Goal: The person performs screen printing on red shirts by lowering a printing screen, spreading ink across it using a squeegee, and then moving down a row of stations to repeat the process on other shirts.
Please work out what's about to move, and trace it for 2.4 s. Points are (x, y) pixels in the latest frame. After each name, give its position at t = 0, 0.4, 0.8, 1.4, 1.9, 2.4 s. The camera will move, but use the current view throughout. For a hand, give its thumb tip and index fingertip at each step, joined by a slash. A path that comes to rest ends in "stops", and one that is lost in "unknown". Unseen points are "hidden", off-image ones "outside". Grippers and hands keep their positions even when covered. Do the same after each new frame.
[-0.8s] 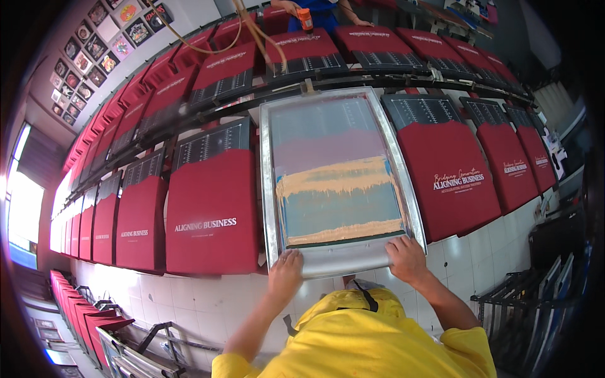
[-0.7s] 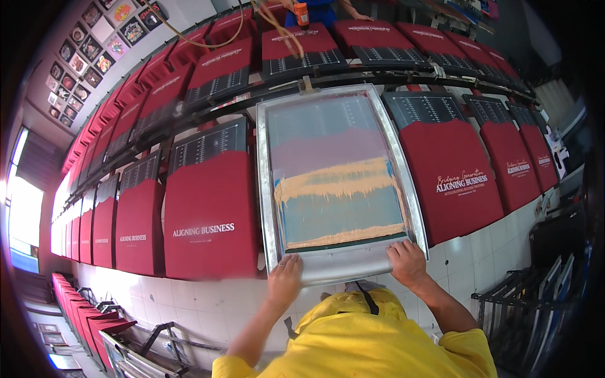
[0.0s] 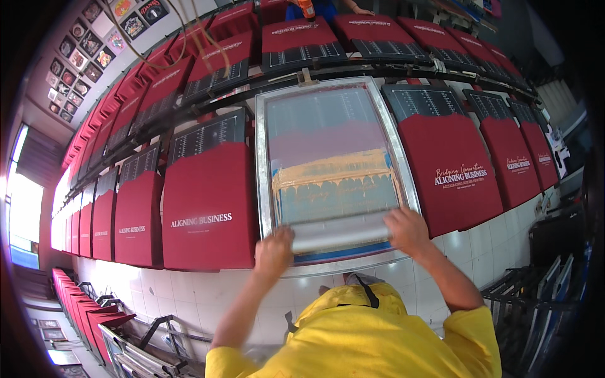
aluminum squeegee: (338, 232) (339, 246) (331, 181) (347, 250) (344, 255) (346, 257)
left hand: (283, 245)/(290, 235) (285, 255)/(292, 241) (278, 195)/(284, 187) (295, 272)/(300, 255) (271, 249)/(263, 238) (260, 242)/(261, 240)
right hand: (392, 232)/(390, 225) (389, 241)/(386, 232) (380, 180)/(378, 172) (382, 265)/(388, 244) (414, 218)/(418, 210) (421, 210)/(418, 218)

